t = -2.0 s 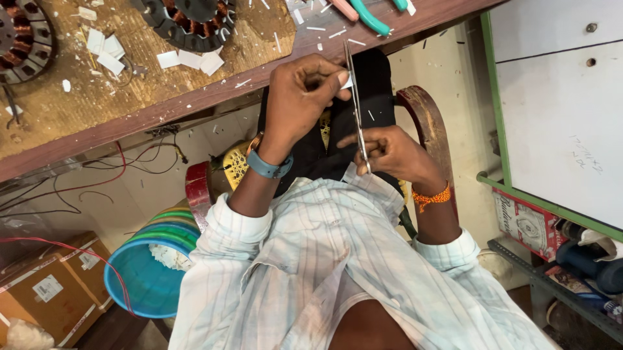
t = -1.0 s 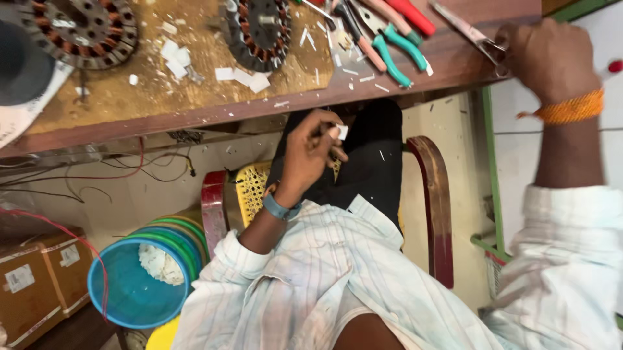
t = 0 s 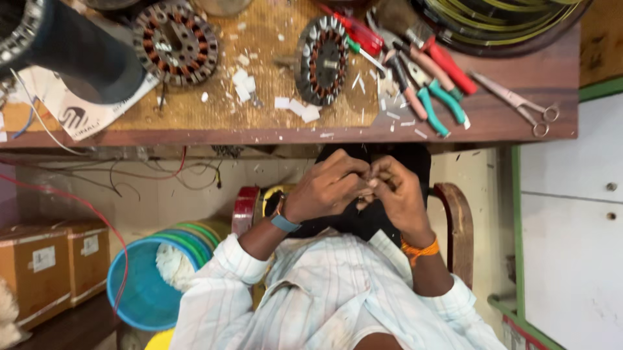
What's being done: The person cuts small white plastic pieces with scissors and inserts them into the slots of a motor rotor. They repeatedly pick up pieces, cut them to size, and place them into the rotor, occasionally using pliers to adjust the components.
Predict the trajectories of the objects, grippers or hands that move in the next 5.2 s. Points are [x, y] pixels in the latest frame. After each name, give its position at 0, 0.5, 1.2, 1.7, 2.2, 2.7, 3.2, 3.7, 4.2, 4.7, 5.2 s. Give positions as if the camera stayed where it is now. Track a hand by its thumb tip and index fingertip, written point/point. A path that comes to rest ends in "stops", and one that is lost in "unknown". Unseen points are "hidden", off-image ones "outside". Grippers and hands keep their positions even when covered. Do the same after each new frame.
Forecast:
steel scissors: [516, 102] [516, 102] [516, 102] [516, 102] [516, 102] [516, 102] [516, 102] [516, 102] [539, 97] [546, 121] [413, 190]
copper-wound rotor with white slot inserts: [322, 61] [322, 61] [309, 56] [306, 58] [304, 63] [317, 77] stops
small white plastic piece: [371, 181] [364, 151] [309, 57] [310, 52] hidden hidden hidden hidden hidden hidden hidden
small white plastic piece: [297, 108] [297, 108] [297, 108] [297, 108] [297, 108] [297, 108] [299, 129] [301, 149] [302, 168] [381, 171] [409, 168]
left hand: [368, 192]/[360, 183] [360, 155]/[354, 157] [315, 76]/[295, 49] [317, 71]/[297, 36] [311, 50]/[291, 48] [261, 91]/[257, 79] [291, 113]/[293, 92] [273, 105]/[269, 86] [298, 173]/[287, 152] [375, 170]/[378, 165] [402, 165]/[404, 163]
right hand: [370, 178]/[370, 177] [366, 157]/[372, 152] [315, 50]/[310, 49] [310, 47]/[312, 46] [358, 114]/[355, 107] [422, 109]/[417, 107] [393, 101]/[390, 99] [473, 103]/[468, 100] [566, 124]/[579, 105] [509, 162]/[527, 139] [395, 254]/[381, 213]

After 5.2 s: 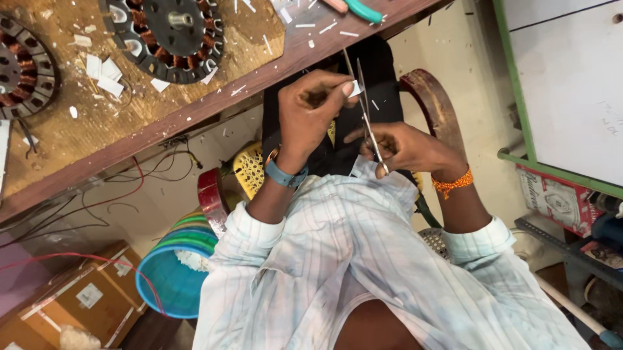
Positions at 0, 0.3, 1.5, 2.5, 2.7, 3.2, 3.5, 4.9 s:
steel scissors: [366, 115] [364, 110] [395, 110] outside stops
copper-wound rotor with white slot inserts: [167, 24] [167, 24] [167, 24] [167, 24] [167, 24] [167, 24] [167, 24] outside
small white plastic piece: [353, 88] [351, 87] [363, 79] [347, 100] [352, 114] [329, 135] [324, 130] outside
left hand: [348, 85]/[350, 82] [346, 83]/[349, 81] [357, 74]/[358, 74] [344, 99]/[344, 94] [349, 128]/[341, 98] [337, 147]/[318, 140] [318, 132]/[310, 133] [201, 4]/outside
right hand: [373, 186]/[348, 146] [374, 175]/[352, 143] [395, 149]/[384, 132] [350, 96]/[352, 87] [355, 105]/[357, 102] [334, 126]/[345, 121] [323, 138]/[334, 122] outside

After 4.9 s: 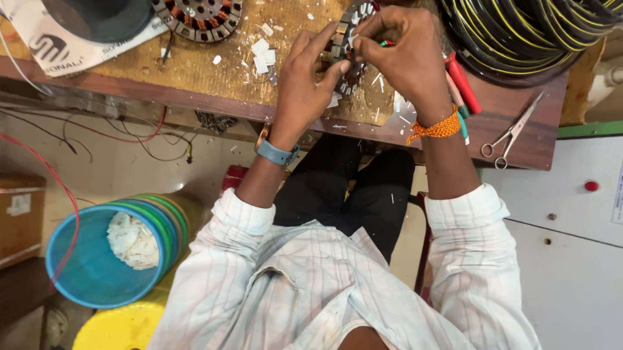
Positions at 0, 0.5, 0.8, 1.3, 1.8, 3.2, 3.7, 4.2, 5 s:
copper-wound rotor with white slot inserts: [350, 47] [345, 49] [344, 48] [339, 52] [343, 50] [340, 44] [345, 35] [341, 48] [336, 41]
green-handled screwdriver: [386, 51] [386, 51] [386, 51] [386, 51] [386, 51] [386, 51] [386, 51] [381, 47] [372, 39]
left hand: [348, 68]/[334, 21] [350, 65]/[336, 16] [351, 62]/[336, 15] [350, 61]/[336, 21] [350, 64]/[340, 17] [344, 67]/[336, 19] [348, 29]/[327, 28] [344, 59]/[322, 28] [340, 65]/[320, 34]
right hand: [357, 36]/[360, 36] [356, 36]/[355, 35] [356, 34]/[359, 28] [350, 36]/[354, 35] [347, 39]/[352, 37] [348, 38]/[346, 33] [391, 66]/[386, 58] [372, 50]/[366, 48] [379, 57]/[382, 15]

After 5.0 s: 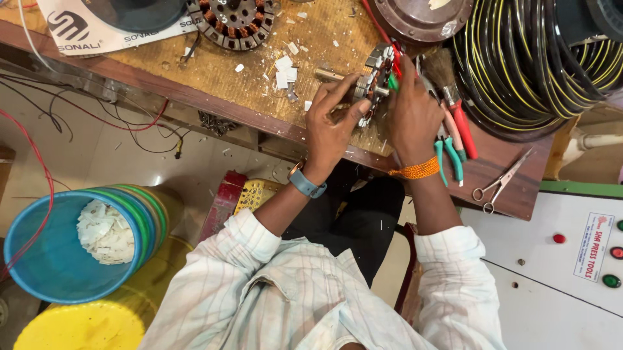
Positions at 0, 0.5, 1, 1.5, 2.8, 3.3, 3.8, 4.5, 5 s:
steel scissors: [503, 181] [503, 181] [503, 181] [503, 181] [503, 181] [503, 181] [495, 191] [486, 202] [392, 225]
copper-wound rotor with white slot inserts: [373, 85] [376, 85] [384, 82] [380, 80] [394, 88] [403, 125] stops
green-handled screwdriver: [393, 82] [457, 116] [400, 110] [390, 101] [426, 117] [443, 121] [424, 119] stops
small white plastic piece: hidden hidden hidden hidden hidden [349, 131] [350, 148] [353, 176] [386, 194]
left hand: [369, 104]/[355, 73] [367, 109]/[355, 77] [367, 107]/[351, 71] [366, 104]/[353, 72] [365, 104]/[357, 74] [344, 141]/[343, 121] [341, 152]/[342, 144] [351, 175]/[352, 166] [384, 191]/[386, 187]
right hand: [397, 99]/[407, 63] [474, 101]/[475, 99] [394, 116]/[409, 103] [388, 108]/[388, 86] [432, 130]/[431, 114] [436, 130]/[442, 113] [493, 159]/[501, 152] [474, 218]/[477, 218] [369, 263]/[370, 234]

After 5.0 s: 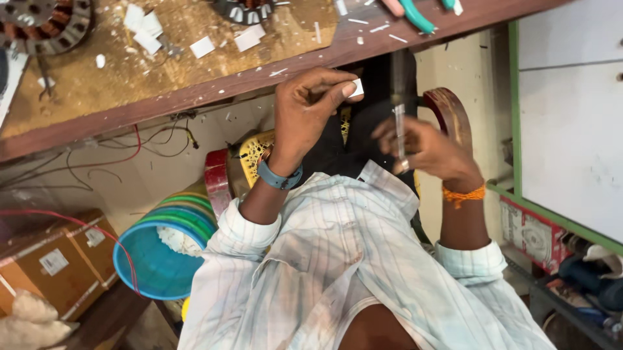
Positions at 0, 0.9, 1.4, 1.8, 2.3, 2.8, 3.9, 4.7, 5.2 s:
steel scissors: [399, 112] [373, 110] [381, 114] outside outside stops
copper-wound rotor with white slot inserts: [243, 6] [243, 6] [243, 6] [243, 6] [243, 6] [243, 6] [243, 6] outside outside
small white plastic piece: [356, 87] [362, 90] [366, 92] [327, 110] [345, 120] [357, 123] [329, 98] outside hidden
left hand: [351, 87]/[353, 80] [359, 83]/[360, 82] [363, 84]/[364, 86] [322, 110]/[322, 106] [344, 121]/[341, 123] [352, 130]/[347, 113] [305, 101]/[314, 92] outside outside
right hand: [389, 168]/[382, 134] [375, 176]/[363, 153] [382, 173]/[375, 161] [524, 20]/outside [379, 115]/[372, 95] [361, 114]/[359, 113] [336, 96]/[344, 93] outside outside

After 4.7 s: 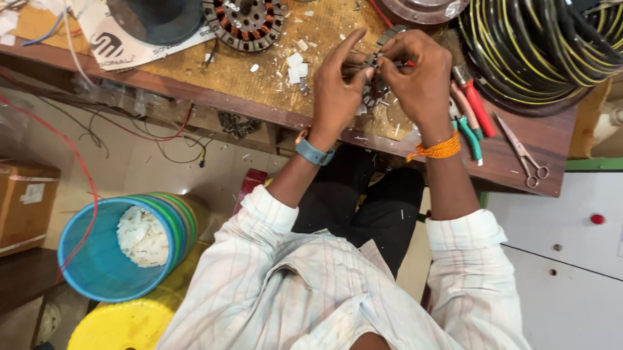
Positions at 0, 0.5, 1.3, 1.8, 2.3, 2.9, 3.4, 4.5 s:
steel scissors: [521, 151] [521, 151] [521, 151] [521, 151] [521, 151] [521, 151] [530, 179] [405, 199]
copper-wound rotor with white slot inserts: [380, 66] [379, 71] [386, 78] [391, 75] stops
small white plastic piece: [360, 110] [360, 110] [360, 110] [361, 116] [361, 122] [381, 174] [391, 163] [413, 176]
left hand: [372, 75]/[362, 28] [373, 77]/[372, 43] [370, 68]/[359, 59] [353, 79]/[344, 64] [339, 143]/[355, 127] [367, 171]/[371, 169] [381, 163]/[383, 153] [408, 172]/[410, 169]
right hand: [383, 57]/[386, 54] [376, 60]/[384, 60] [415, 140]/[410, 141] [359, 123]/[363, 115] [365, 121]/[368, 116] [541, 171]/[546, 168] [514, 207]/[542, 186] [388, 252]/[381, 217]

